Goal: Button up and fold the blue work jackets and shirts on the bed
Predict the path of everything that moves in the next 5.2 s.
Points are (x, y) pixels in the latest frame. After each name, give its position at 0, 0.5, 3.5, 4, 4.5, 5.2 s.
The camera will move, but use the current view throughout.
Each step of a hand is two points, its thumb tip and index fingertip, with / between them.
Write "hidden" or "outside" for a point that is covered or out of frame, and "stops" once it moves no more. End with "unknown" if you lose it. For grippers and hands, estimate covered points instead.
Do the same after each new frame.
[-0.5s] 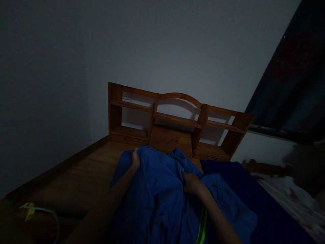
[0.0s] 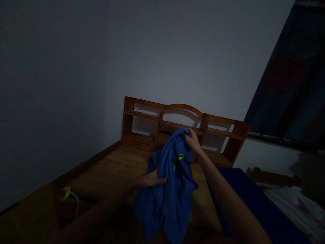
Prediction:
light blue work shirt: (169, 182) (140, 128) (136, 155) stops
dark blue work jacket with reflective stripe: (249, 203) (249, 203) hidden (207, 200) (213, 206) (185, 185)
left hand: (166, 180)/(168, 165) (130, 131)/(133, 129) (149, 117)/(147, 116) (176, 167)/(169, 160) (171, 157)/(170, 159) (133, 146)/(132, 144)
right hand: (184, 136)/(182, 133) (152, 147)/(155, 137) unknown

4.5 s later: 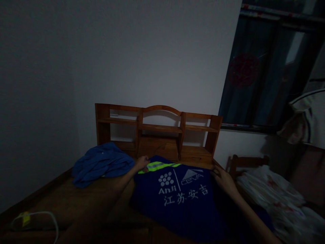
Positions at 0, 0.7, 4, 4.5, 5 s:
dark blue work jacket with reflective stripe: (193, 200) (163, 185) (157, 188) (156, 185) (162, 190)
left hand: (151, 160)/(150, 161) (107, 155)/(107, 153) (126, 196)/(128, 182) (133, 169)/(132, 174) (144, 165)/(143, 166)
right hand: (212, 171)/(210, 171) (175, 231)/(166, 212) unknown

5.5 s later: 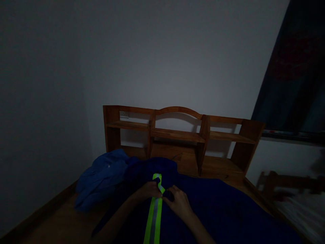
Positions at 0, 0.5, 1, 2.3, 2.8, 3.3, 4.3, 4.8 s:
dark blue work jacket with reflective stripe: (188, 207) (190, 206) (191, 210) (189, 213) (182, 212) (185, 215) (183, 217) (183, 220)
left hand: (161, 194)/(161, 190) (162, 194)/(167, 192) (162, 194)/(165, 193) (163, 192)/(167, 190) (160, 180)/(162, 180) (184, 195)/(189, 191) (186, 192)/(189, 190) (187, 195)/(190, 193)
right hand: (165, 196)/(166, 191) (170, 195)/(166, 194) (170, 195)/(167, 196) (170, 190)/(170, 193) (184, 194)/(182, 188) (194, 197)/(191, 195) (195, 191)/(192, 189) (194, 192)/(192, 191)

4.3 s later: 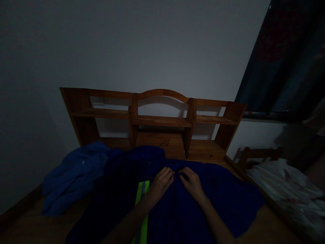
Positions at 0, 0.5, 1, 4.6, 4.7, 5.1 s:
dark blue work jacket with reflective stripe: (170, 200) (170, 203) (170, 202) (165, 194) (164, 194) (167, 190)
left hand: (173, 177)/(176, 175) (174, 180)/(177, 177) (174, 180)/(179, 175) (194, 203)/(201, 198) (194, 204)/(201, 198) (194, 198)/(201, 193)
right hand: (182, 175)/(179, 174) (181, 176)/(179, 175) (180, 177)/(178, 176) (201, 176)/(199, 178) (202, 178)/(201, 181) (215, 163)/(212, 155)

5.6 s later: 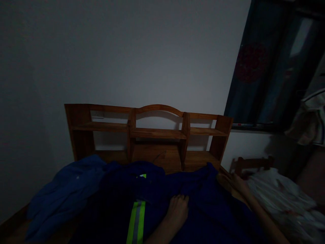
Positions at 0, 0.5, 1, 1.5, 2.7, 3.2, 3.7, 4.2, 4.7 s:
dark blue work jacket with reflective stripe: (162, 205) (162, 207) (166, 211) (167, 206) (168, 215) stops
left hand: (185, 207)/(190, 200) (182, 198)/(186, 195) (194, 202)/(196, 200) (194, 198)/(195, 198) (198, 202)/(201, 198) (198, 203)/(200, 195) (199, 204)/(204, 194) (200, 204)/(201, 196) (201, 202)/(199, 197)
right hand: (224, 178)/(226, 180) (235, 168)/(238, 163) (203, 192)/(201, 194) (203, 198)/(200, 197) (205, 199)/(201, 197) stops

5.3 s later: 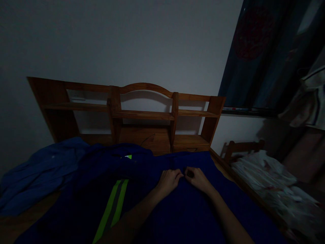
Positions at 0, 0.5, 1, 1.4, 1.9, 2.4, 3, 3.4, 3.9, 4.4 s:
left hand: (183, 175)/(182, 177) (180, 172)/(181, 175) (180, 171)/(181, 173) (168, 161)/(169, 166) (174, 166)/(179, 161) (185, 174)/(187, 170) (182, 173)/(183, 173) (184, 173)/(185, 172) (184, 176)/(187, 173) (184, 176)/(187, 174)
right hand: (187, 176)/(186, 176) (187, 175)/(186, 177) (186, 174)/(186, 176) (189, 175)/(189, 166) unknown

